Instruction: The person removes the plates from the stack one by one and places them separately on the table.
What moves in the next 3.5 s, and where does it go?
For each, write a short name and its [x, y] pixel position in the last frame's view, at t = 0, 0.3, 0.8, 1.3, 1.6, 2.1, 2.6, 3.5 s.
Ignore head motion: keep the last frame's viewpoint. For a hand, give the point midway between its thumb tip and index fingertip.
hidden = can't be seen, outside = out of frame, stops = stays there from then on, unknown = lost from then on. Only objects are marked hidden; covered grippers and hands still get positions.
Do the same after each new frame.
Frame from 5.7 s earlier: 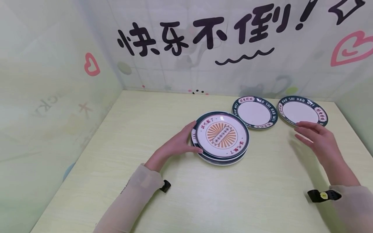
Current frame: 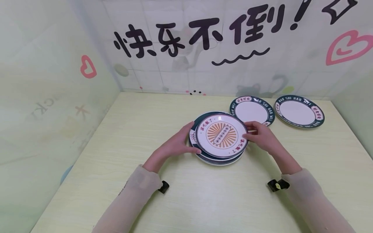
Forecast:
white plate with orange sunburst: [222, 135] [223, 136] [227, 137] [230, 138] [231, 138] [234, 136] [236, 134] [251, 128]
right hand: [238, 129] [239, 129] [243, 131] [246, 132] [247, 131] [251, 131] [253, 129] [269, 126]

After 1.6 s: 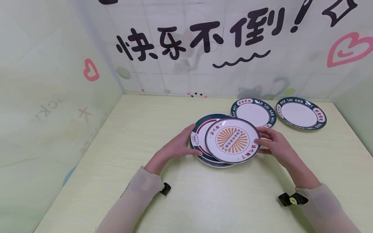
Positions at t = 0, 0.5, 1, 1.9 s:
white plate with orange sunburst: [233, 140] [235, 138] [237, 136] [252, 131]
right hand: [248, 134] [252, 133] [254, 131] [270, 128]

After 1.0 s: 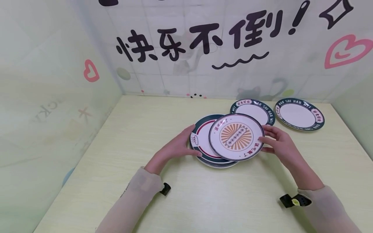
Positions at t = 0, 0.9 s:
white plate with orange sunburst: [237, 137] [251, 131]
right hand: [253, 132] [269, 128]

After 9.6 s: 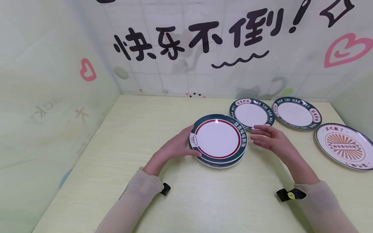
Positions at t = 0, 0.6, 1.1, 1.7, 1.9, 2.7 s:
green-rimmed plate with red ring: [218, 139] [218, 139] [220, 139] [232, 136] [238, 136] [258, 136]
right hand: [249, 130] [240, 134] [240, 136] [252, 133] [259, 133] [280, 136]

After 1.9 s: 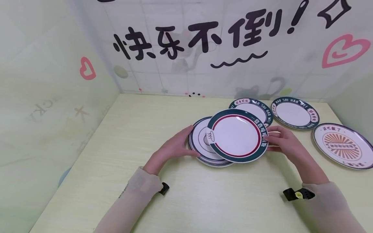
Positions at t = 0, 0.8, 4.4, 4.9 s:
green-rimmed plate with red ring: [237, 135] [257, 135] [291, 149] [291, 150]
right hand: [258, 133] [278, 136] [321, 151] unknown

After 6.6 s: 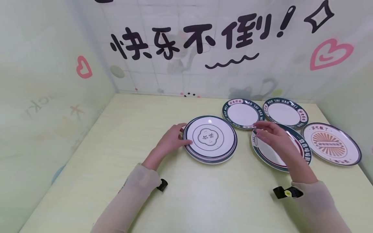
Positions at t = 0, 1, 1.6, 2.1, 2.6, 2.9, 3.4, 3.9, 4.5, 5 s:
white plate with black flower outline: [209, 137] [206, 137] [202, 136] [199, 135] [192, 126] [186, 118] [176, 110] [173, 109] [175, 109] [178, 107]
left hand: [184, 133] [179, 132] [177, 130] [174, 129] [165, 124] [159, 119] [152, 116] [152, 116] [155, 115] [156, 114]
right hand: [250, 126] [223, 138] stops

